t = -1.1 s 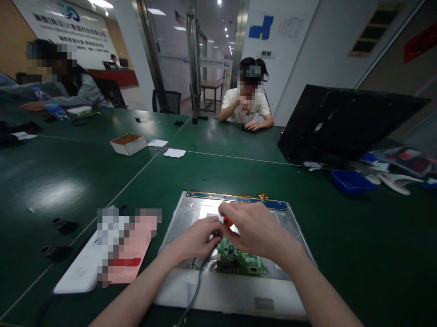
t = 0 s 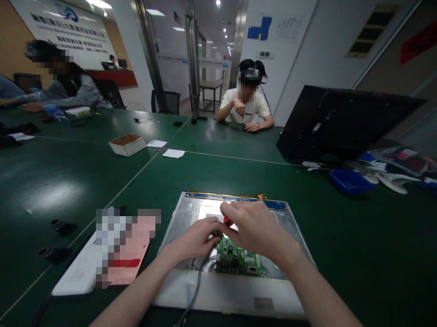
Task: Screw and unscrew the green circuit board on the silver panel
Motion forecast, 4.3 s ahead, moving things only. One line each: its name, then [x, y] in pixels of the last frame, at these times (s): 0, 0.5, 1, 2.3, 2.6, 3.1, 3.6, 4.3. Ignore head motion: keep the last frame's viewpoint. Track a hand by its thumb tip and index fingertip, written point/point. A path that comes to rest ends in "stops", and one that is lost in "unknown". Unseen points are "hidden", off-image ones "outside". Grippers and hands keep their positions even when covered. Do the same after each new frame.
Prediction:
orange-handled screwdriver: [227, 221] [234, 217] [250, 206] [290, 248] [287, 256] [271, 266] [229, 271] [231, 259]
left hand: [218, 238]/[225, 237] [217, 239]/[223, 239] [213, 225]/[219, 221] [213, 268]/[219, 272] [212, 272]/[220, 275] [216, 272]/[222, 277] [217, 270]/[221, 273] [218, 270]/[222, 272]
right hand: [222, 223]/[227, 221] [229, 218]/[232, 216] [244, 205]/[249, 204] [283, 250]/[285, 239] [280, 258]/[282, 247] [263, 275]/[262, 257] [227, 286]/[224, 271] [231, 273]/[226, 261]

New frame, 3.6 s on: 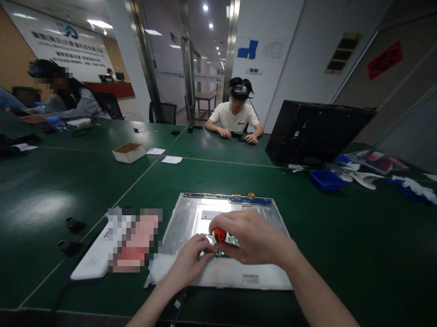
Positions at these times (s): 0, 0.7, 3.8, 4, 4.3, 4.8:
orange-handled screwdriver: [219, 236] [221, 232] hidden [224, 242] [219, 228] [218, 227]

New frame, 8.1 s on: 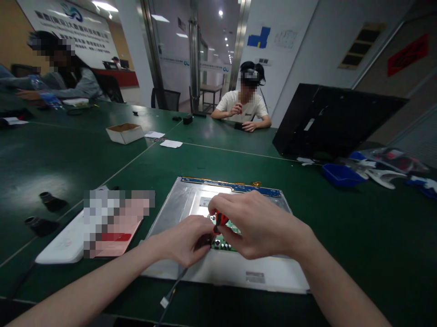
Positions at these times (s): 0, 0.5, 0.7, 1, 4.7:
orange-handled screwdriver: [221, 221] [221, 222] [219, 223] [219, 221] [216, 229]
right hand: [221, 228]/[216, 221] [222, 231]/[217, 223] [215, 228]/[218, 224] [220, 231]/[219, 224] [221, 239]/[215, 232]

